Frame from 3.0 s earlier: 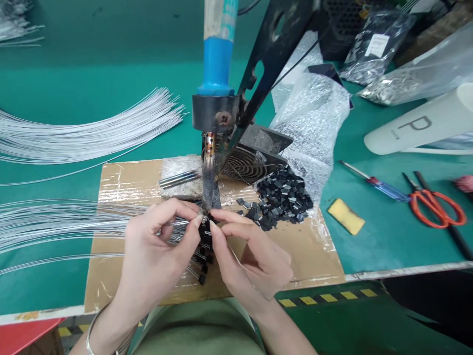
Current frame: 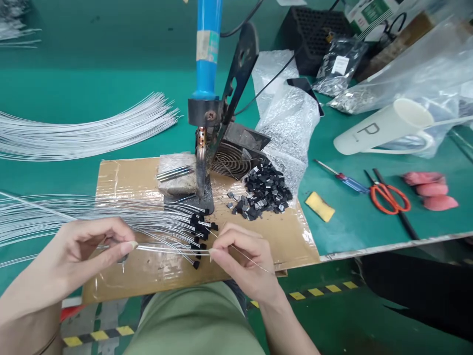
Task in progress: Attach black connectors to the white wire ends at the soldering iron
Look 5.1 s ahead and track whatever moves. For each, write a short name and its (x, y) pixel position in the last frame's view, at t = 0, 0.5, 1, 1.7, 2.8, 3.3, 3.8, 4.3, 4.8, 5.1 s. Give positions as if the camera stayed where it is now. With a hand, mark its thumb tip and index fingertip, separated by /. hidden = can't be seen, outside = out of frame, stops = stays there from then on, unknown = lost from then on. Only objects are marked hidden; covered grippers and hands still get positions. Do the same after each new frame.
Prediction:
thin silver solder wire: (248, 257) (243, 257) (238, 222) (243, 248) (241, 240) stops
small bunch of white wires: (72, 219) (117, 230) (119, 228) (122, 228) (121, 227) (121, 229) (120, 232) stops
left hand: (131, 245)/(127, 251) (198, 246)/(202, 252) (198, 235)/(196, 247) (201, 234)/(200, 245) (200, 235)/(201, 247) (196, 233)/(198, 242) (197, 232)/(199, 240) stops
right hand: (209, 251)/(217, 264) (206, 245)/(211, 258) (255, 216)/(232, 241) (212, 234)/(206, 238) (214, 231)/(208, 238) (213, 229)/(208, 233) (214, 227)/(209, 235) (216, 223)/(209, 230) (209, 228)/(205, 229) (209, 229)/(206, 234)

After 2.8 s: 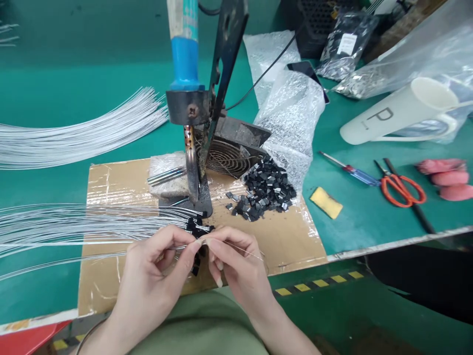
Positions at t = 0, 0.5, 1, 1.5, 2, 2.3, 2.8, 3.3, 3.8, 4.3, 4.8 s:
thin silver solder wire: (240, 248) (238, 250) (238, 250) (239, 249) (236, 249) (239, 249) (245, 243) (240, 248) (266, 239) (269, 258) (273, 251)
small bunch of white wires: (107, 242) (107, 243) (106, 247) (107, 246) (105, 251) (106, 248) (107, 243) (107, 246) stops
small black connector: hidden hidden hidden hidden hidden hidden hidden hidden (233, 211) (232, 221) (231, 220)
left hand: (196, 243)/(198, 256) (192, 240)/(195, 249) (194, 240)/(196, 247) (193, 239)/(196, 244) (191, 238)/(194, 245) (192, 239)/(195, 245) (193, 243)/(197, 249) (193, 239)/(197, 244) (192, 235)/(193, 236) stops
right hand: (210, 240)/(205, 247) (209, 237)/(204, 241) (210, 235)/(206, 244) (212, 232)/(205, 238) (205, 237)/(201, 237) (206, 237)/(203, 241) (207, 240)/(208, 246) (209, 236)/(205, 239) (234, 219)/(231, 213) (237, 223)/(234, 221) (238, 222)/(236, 221)

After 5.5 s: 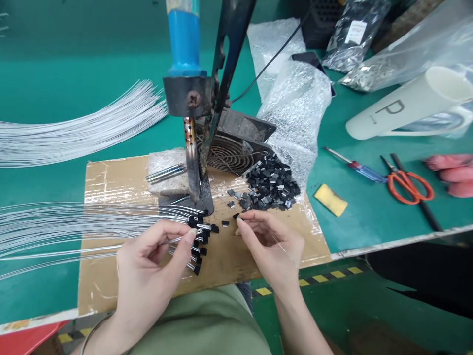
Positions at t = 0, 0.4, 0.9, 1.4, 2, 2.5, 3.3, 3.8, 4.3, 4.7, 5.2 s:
thin silver solder wire: (275, 240) (268, 242) (247, 250) (253, 266) (261, 261) (258, 258) (252, 252) (251, 247) stops
small bunch of white wires: (105, 248) (105, 246) (106, 246) (106, 244) (102, 233) (103, 228) (104, 225) (102, 219) stops
small black connector: (225, 223) (227, 226) (203, 235) (203, 233) (197, 221) (195, 215) (194, 212) stops
small black connector: (236, 216) (215, 183) stops
left hand: (193, 234)/(191, 237) (196, 234)/(194, 240) (199, 236)/(198, 245) (196, 236)/(197, 241) (191, 223)/(191, 229) (189, 219)/(187, 225) (192, 214)/(191, 218) (190, 210)/(190, 214) stops
right hand: (239, 221)/(240, 219) (229, 222)/(227, 221) (207, 230)/(202, 230) (232, 227)/(209, 213) (221, 229)/(222, 241) (284, 247)/(293, 258) (213, 223)/(220, 235) (213, 220)/(220, 231) stops

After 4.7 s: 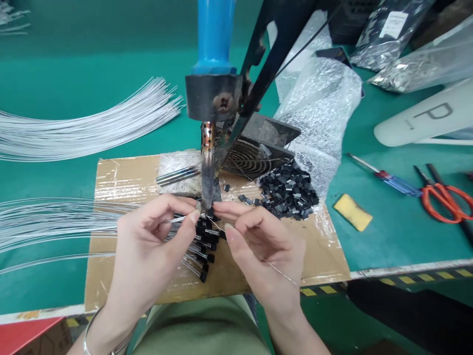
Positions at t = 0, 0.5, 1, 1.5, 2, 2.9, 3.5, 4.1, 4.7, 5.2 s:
thin silver solder wire: (266, 262) (266, 262) (267, 263) (266, 264) (266, 266) (260, 270) (256, 272) stops
right hand: (224, 228)/(232, 242) (223, 227)/(230, 242) (223, 226)/(230, 240) (223, 227)/(230, 240) (223, 227)/(228, 240) (219, 229)/(222, 240) (218, 229)/(220, 240) (217, 231)/(219, 240) (217, 228)/(218, 238) (217, 228)/(216, 237)

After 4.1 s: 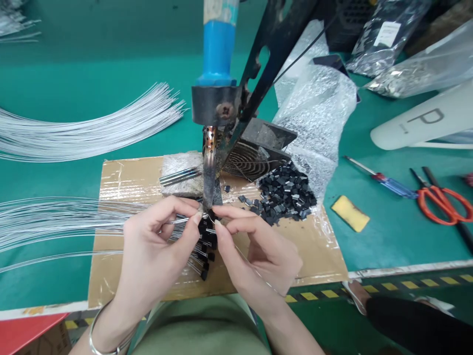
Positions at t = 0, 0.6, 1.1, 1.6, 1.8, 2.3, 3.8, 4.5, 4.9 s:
thin silver solder wire: (254, 269) (254, 268) (253, 267) (252, 265) (258, 260) (270, 275) (280, 273) (268, 280) (263, 281)
small bunch of white wires: hidden hidden hidden hidden hidden hidden (55, 205) (75, 235) (82, 237)
left hand: (200, 216)/(204, 223) (201, 216)/(204, 223) (201, 216)/(206, 222) (200, 216)/(205, 224) (199, 219)/(201, 228) (178, 234)/(189, 228) (123, 265)/(111, 277) (153, 249)/(150, 263) (156, 255)/(153, 267)
right hand: (218, 229)/(220, 237) (218, 227)/(218, 235) (218, 226)/(217, 235) (219, 227)/(219, 236) (232, 221)/(232, 229) (236, 215)/(226, 193) (271, 264)/(260, 289) (229, 268)/(229, 279) (218, 265)/(226, 279)

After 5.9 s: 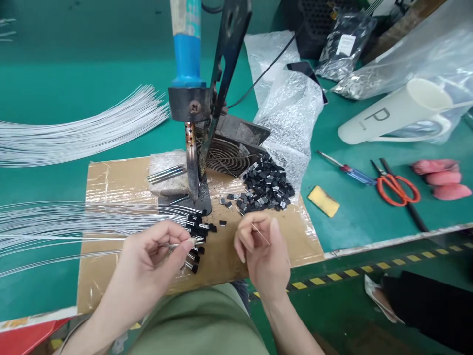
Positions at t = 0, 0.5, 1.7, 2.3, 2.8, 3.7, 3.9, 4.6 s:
thin silver solder wire: (260, 234) (238, 252) (242, 247) (238, 249) (233, 252) (239, 249) (243, 246) (237, 249)
right hand: (271, 218)/(239, 237) (203, 236)/(196, 239) (203, 240)/(204, 246) (206, 234)/(201, 239) (204, 236)/(200, 237) (202, 236)/(201, 239) (202, 239)/(204, 243) (205, 233)/(201, 236)

